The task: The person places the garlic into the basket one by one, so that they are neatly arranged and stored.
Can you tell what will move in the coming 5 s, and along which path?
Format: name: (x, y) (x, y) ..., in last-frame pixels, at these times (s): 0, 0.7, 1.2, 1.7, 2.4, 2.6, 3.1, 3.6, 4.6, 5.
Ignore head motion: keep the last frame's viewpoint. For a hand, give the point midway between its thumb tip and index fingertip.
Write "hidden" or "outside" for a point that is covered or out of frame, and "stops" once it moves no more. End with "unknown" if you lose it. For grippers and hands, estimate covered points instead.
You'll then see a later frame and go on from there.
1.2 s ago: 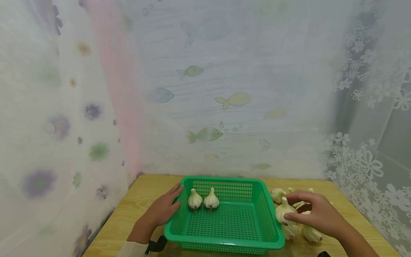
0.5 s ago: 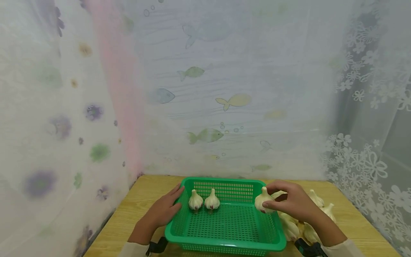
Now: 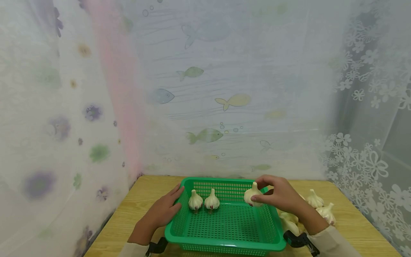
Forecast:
white garlic bulb: (254, 196) (239, 193) (234, 195) (231, 196) (227, 199) stops
right hand: (251, 192) (234, 190) (230, 190) (228, 194) (224, 199) (225, 200) (225, 201) (222, 198) (224, 187) (239, 177)

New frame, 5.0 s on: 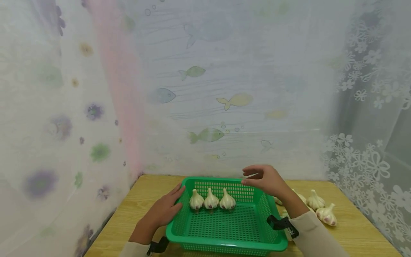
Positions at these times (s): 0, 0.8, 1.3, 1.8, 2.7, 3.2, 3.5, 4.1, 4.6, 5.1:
right hand: (241, 177) (279, 183) (300, 191) (311, 204) (312, 216) (312, 221) (312, 222) (312, 224) (312, 222) (314, 220)

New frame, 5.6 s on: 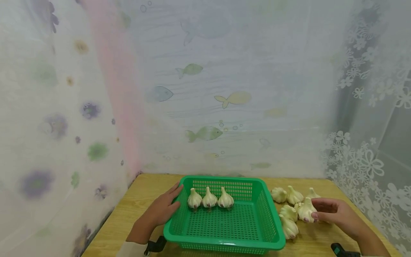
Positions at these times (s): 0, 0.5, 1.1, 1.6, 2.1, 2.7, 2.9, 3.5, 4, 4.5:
white garlic bulb: (307, 211) (299, 197) (283, 188) (268, 181) (255, 181) (245, 186) (243, 187) (240, 192) (240, 196) (241, 198)
right hand: (309, 206) (302, 193) (285, 182) (270, 175) (256, 175) (243, 181) (241, 183) (239, 188) (238, 191) (238, 193)

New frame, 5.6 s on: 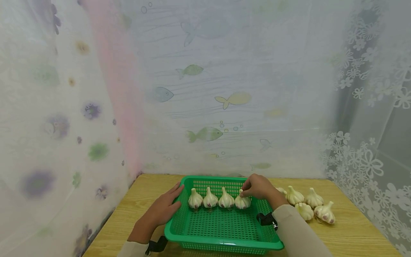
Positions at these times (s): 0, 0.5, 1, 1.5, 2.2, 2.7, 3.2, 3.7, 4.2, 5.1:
right hand: (239, 195) (239, 195) (238, 188) (240, 179) (265, 181) (276, 193) (282, 202) (279, 214) (279, 214) (291, 221)

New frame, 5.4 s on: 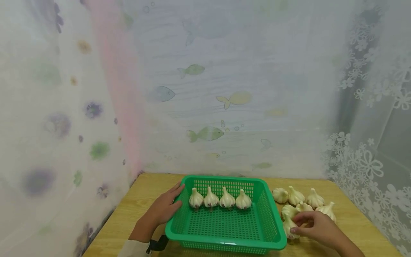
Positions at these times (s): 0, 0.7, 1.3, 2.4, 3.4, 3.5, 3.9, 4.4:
white garlic bulb: (291, 228) (293, 228) (293, 219) (274, 196) (244, 189) (241, 190) (228, 193) (222, 206)
right hand: (290, 224) (294, 223) (296, 215) (274, 194) (244, 188) (240, 189) (227, 191) (221, 202)

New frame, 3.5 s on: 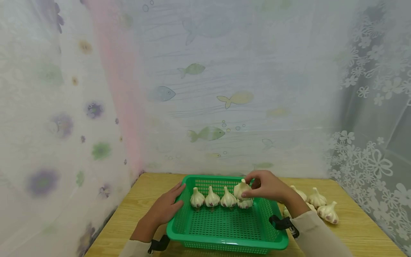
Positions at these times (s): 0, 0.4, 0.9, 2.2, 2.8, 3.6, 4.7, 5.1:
white garlic bulb: (242, 190) (229, 193) (223, 205) (202, 214) (198, 219) stops
right hand: (241, 188) (228, 191) (222, 202) (201, 212) (198, 216) (197, 216) (200, 213) (211, 206)

